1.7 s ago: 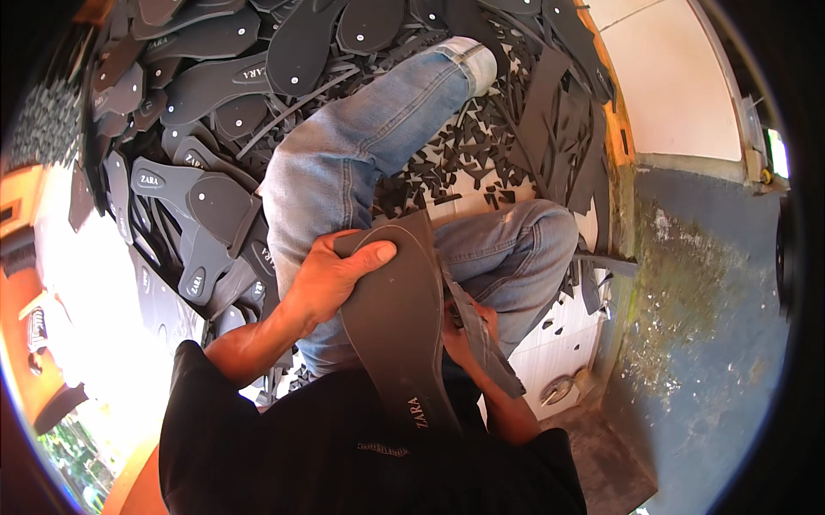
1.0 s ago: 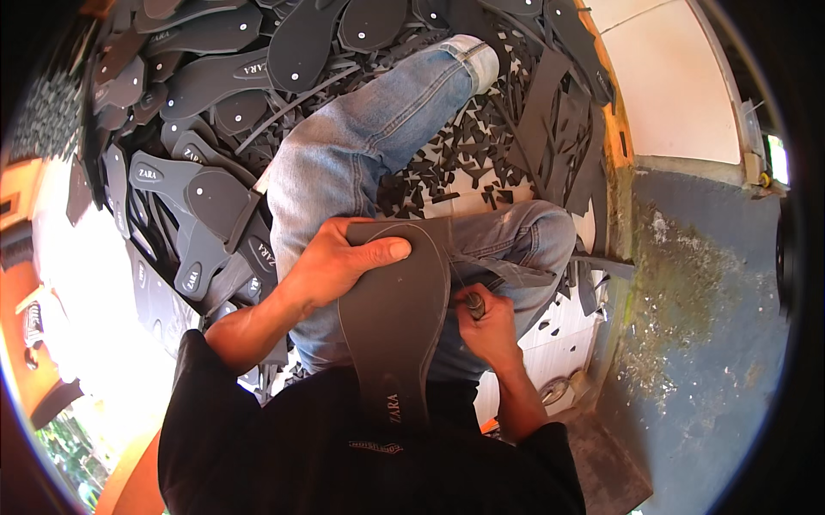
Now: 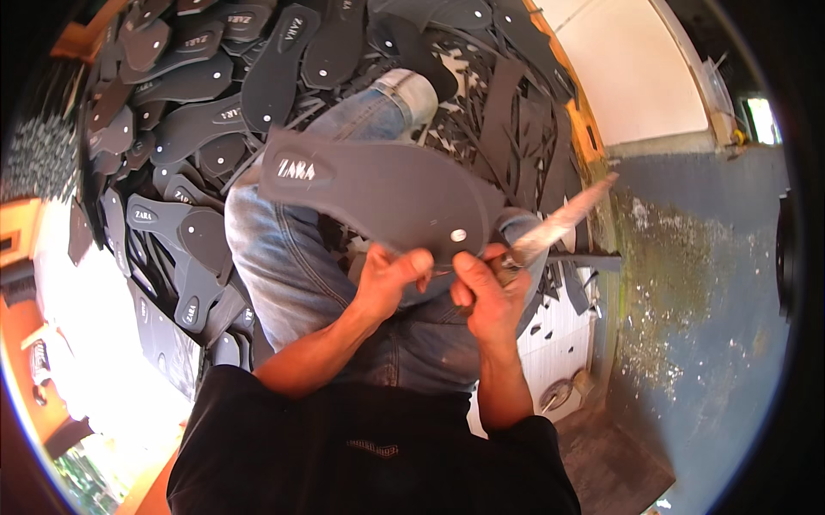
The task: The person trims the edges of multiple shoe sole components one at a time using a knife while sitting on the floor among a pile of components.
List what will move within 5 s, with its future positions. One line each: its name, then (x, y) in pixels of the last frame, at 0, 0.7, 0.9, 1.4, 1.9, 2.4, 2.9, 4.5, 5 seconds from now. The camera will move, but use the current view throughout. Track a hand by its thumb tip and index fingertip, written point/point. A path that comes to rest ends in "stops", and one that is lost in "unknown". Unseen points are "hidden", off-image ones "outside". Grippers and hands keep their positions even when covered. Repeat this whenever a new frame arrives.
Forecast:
long-bladed knife: (552, 228) (491, 329) (482, 299) (472, 306) (443, 308) (437, 246) (542, 230) (500, 271) (530, 224)
black ZARA sole: (384, 193) (401, 252) (383, 271) (363, 306) (376, 324) (381, 327) (357, 194) hidden hidden
left hand: (424, 245)/(430, 238) (436, 278)/(444, 281) (429, 306)/(434, 304) (297, 229)/(310, 230) (369, 246)/(371, 252) (388, 256)/(389, 264) (417, 246)/(422, 238) (137, 130)/(144, 129) (206, 303)/(209, 302)
right hand: (468, 251)/(475, 261) (478, 331)/(488, 347) (472, 310)/(480, 317) (431, 343)/(437, 346) (425, 306)/(445, 322) (415, 241)/(422, 244) (464, 257)/(465, 269) (473, 280)/(478, 296) (499, 251)/(504, 268)

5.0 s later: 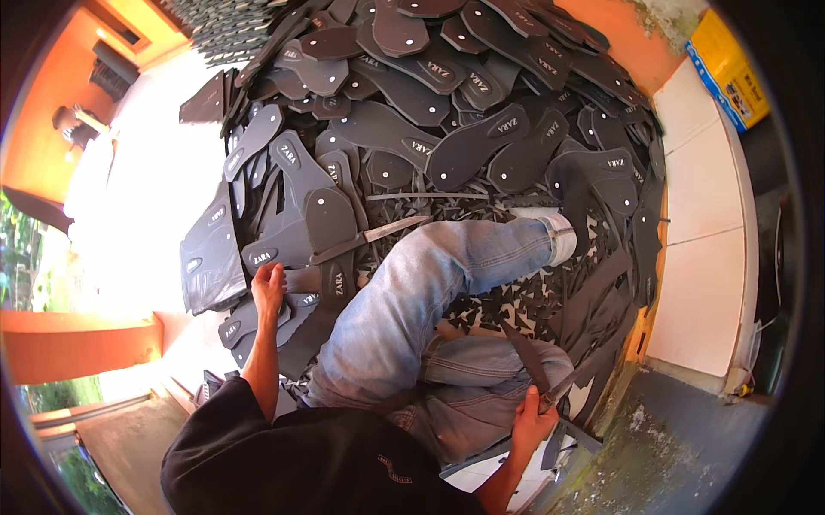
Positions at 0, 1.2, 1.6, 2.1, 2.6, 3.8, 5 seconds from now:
long-bladed knife: (565, 382) (570, 358) (570, 361) (572, 362) (578, 364) hidden (700, 355)
large black sheet of ZARA soles: (211, 255) (211, 255) (213, 256) (214, 257) (220, 257) (241, 200) (377, 233)
black ZARA sole: (333, 238) (335, 244) (296, 52) hidden hidden hidden hidden
black ZARA sole: (284, 247) hidden (223, 9) hidden hidden hidden hidden
left hand: (281, 260)/(281, 260) (328, 256)/(315, 244) (210, 38)/(227, 44) (194, 269)/(184, 280) (200, 287)/(196, 294) (244, 257)/(256, 254) (280, 288)/(295, 268)
right hand: (533, 388)/(526, 401) (535, 365)/(532, 378) (541, 364)/(537, 376) (549, 366)/(545, 379) (555, 366)/(549, 380) (549, 354)/(539, 366) (685, 351)/(674, 355)

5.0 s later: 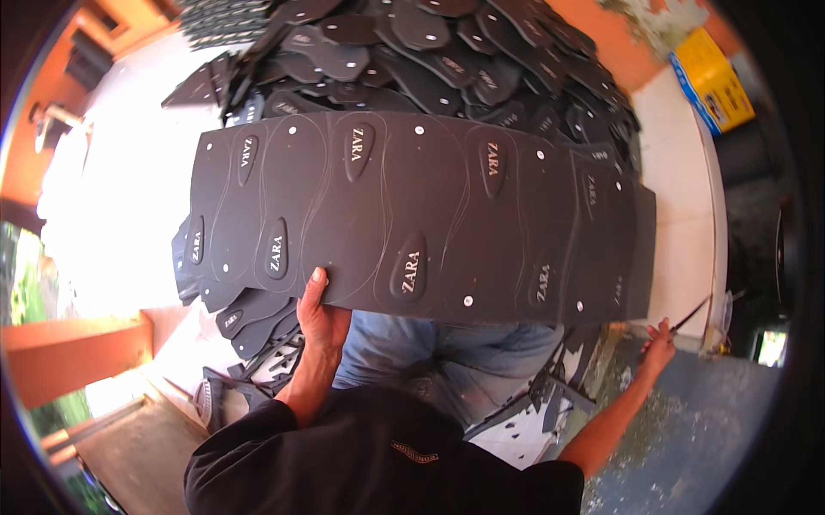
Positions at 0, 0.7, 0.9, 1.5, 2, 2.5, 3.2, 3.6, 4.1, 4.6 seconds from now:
long-bladed knife: (681, 324) (554, 328) (558, 328) (522, 351) (505, 376) (491, 373) (485, 369) (483, 360) hidden hidden
large black sheet of ZARA soles: (412, 216) (449, 245) (440, 246) (467, 251) (488, 277) stops
left hand: (316, 272)/(329, 251) (300, 252)/(313, 242) (275, 245)/(292, 230) (488, 301)/(484, 306) (517, 316)/(510, 322) (515, 320)/(506, 321) (517, 323)/(510, 327) (515, 325)/(509, 332) (523, 321)/(514, 332) (524, 318)/(515, 327)
right hand: (667, 321)/(658, 325) (541, 320)/(525, 325) (537, 315)/(529, 325) (498, 359)/(489, 361) (483, 385)/(486, 379) (474, 385)/(476, 381) (472, 378)/(470, 377) (476, 354)/(475, 354) (497, 318)/(498, 314) (508, 301)/(504, 297)

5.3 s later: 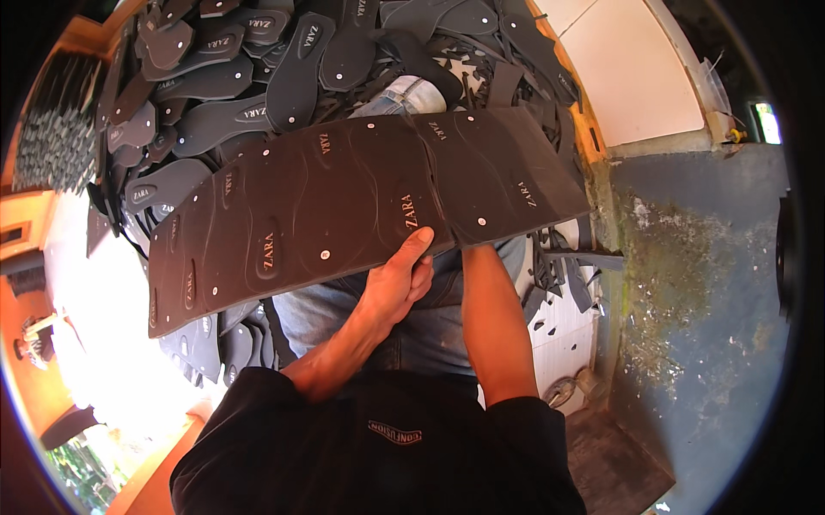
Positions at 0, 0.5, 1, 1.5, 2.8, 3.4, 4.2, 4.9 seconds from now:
long-bladed knife: hidden hidden (576, 247) (586, 209) (581, 274) (625, 208) (458, 356) (453, 357)
large black sheet of ZARA soles: (361, 200) (295, 227) (287, 216) (272, 229) (452, 176) (449, 183) (452, 224) (448, 229)
left hand: (426, 233)/(424, 248) (408, 276)/(409, 288) (436, 263)/(423, 230) (289, 338)/(304, 310) (284, 280)/(329, 260) (342, 315)/(351, 300) (397, 305)/(407, 319) (399, 309)/(406, 328)
right hand: (455, 161)/(451, 160) (432, 147)/(427, 145) (530, 254)/(524, 254) (559, 202)/(557, 209) (557, 272)/(547, 273) (579, 210)/(576, 214) (443, 372)/(457, 384) (442, 364)/(451, 378)

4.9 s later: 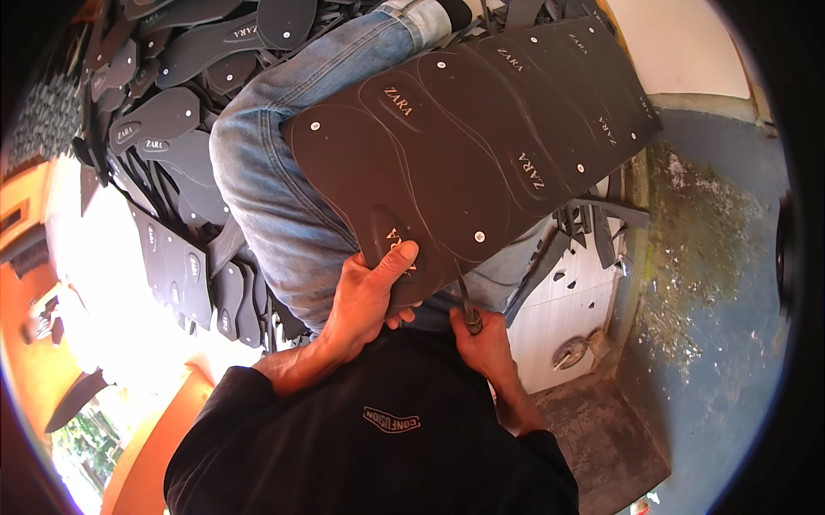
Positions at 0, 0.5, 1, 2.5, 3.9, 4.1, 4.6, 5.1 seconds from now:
long-bladed knife: (467, 303) (462, 297) (452, 286) hidden (375, 93) (349, 77) (488, 204) (614, 212)
large black sheet of ZARA soles: (470, 148) (466, 143) (459, 142) (460, 143) (473, 108) (473, 108) (473, 108) (540, 118)
black ZARA sole: hidden hidden hidden hidden (343, 222) (285, 217) (344, 264) (339, 269)
left hand: (408, 240)/(414, 265) (411, 241)/(416, 270) (415, 242)/(418, 268) (412, 235)/(413, 267) (336, 309)/(350, 316) (307, 319)/(317, 312) (316, 165)/(336, 172) (323, 169)/(344, 173)
right hand: (455, 311)/(463, 328) (448, 294)/(455, 305) (434, 280)/(438, 275) (405, 203)/(414, 183) (365, 136)/(379, 126) (318, 121)/(319, 154) (447, 247)/(450, 262) (585, 193)/(568, 185)

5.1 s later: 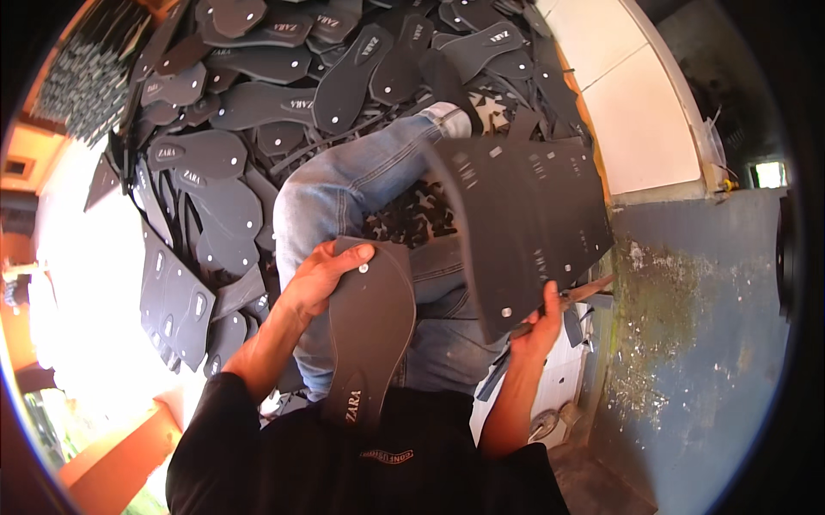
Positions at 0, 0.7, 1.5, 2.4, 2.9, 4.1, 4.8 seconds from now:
long-bladed knife: (580, 294) (457, 327) (559, 231) (493, 323) (493, 299) (439, 279) (532, 259)
large black sheet of ZARA soles: (528, 225) (499, 165) stops
black ZARA sole: (369, 328) (388, 323) (396, 218) (415, 274) (397, 291) (379, 326) (392, 216)
left hand: (372, 247)/(381, 253) (394, 256)/(403, 262) (422, 264)/(432, 248) (444, 308)/(448, 295) (419, 337)/(424, 325) (405, 262)/(407, 273) (444, 244)/(448, 250)
right hand: (559, 281)/(546, 276) (450, 332)/(463, 339) (493, 246)/(491, 259) (480, 333)/(486, 348) (474, 324)/(464, 320) (423, 266)/(435, 275) (483, 280)/(479, 285)

